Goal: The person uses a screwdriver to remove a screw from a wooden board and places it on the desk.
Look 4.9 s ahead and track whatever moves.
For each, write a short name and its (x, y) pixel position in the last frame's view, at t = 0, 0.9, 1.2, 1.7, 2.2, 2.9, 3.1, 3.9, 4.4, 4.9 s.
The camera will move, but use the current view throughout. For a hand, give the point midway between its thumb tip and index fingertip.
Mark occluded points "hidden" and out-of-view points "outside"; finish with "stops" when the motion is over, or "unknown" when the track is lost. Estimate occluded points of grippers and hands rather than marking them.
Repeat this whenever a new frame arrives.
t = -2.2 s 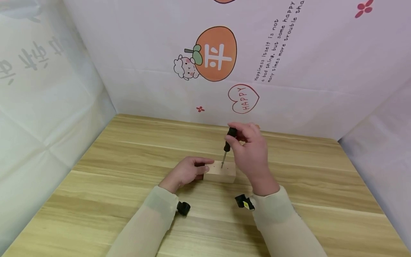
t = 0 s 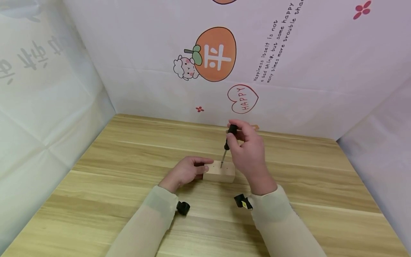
black-handled screwdriver: (227, 144) (228, 145) (228, 144) (229, 143) (229, 143) (230, 143) (230, 143) (235, 142) (237, 142) (243, 142)
right hand: (231, 128) (232, 129) (232, 128) (235, 127) (237, 126) (235, 127) (238, 127) (242, 124) (249, 124) (256, 125)

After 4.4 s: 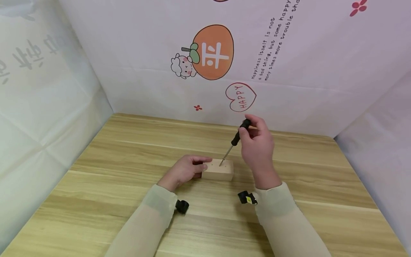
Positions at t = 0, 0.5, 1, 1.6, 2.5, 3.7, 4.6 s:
black-handled screwdriver: (236, 140) (242, 140) (243, 140) (280, 139) (287, 179) (285, 183) (285, 183)
right hand: (247, 122) (254, 123) (258, 123) (299, 123) (289, 159) (313, 141) (238, 167)

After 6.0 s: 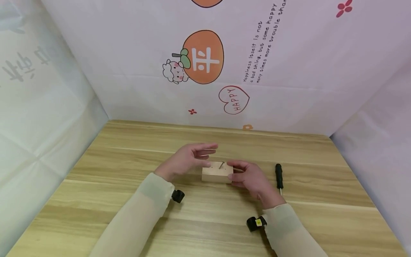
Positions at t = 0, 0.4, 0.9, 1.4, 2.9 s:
left hand: (219, 155) (229, 158) (230, 159) (229, 154) unknown

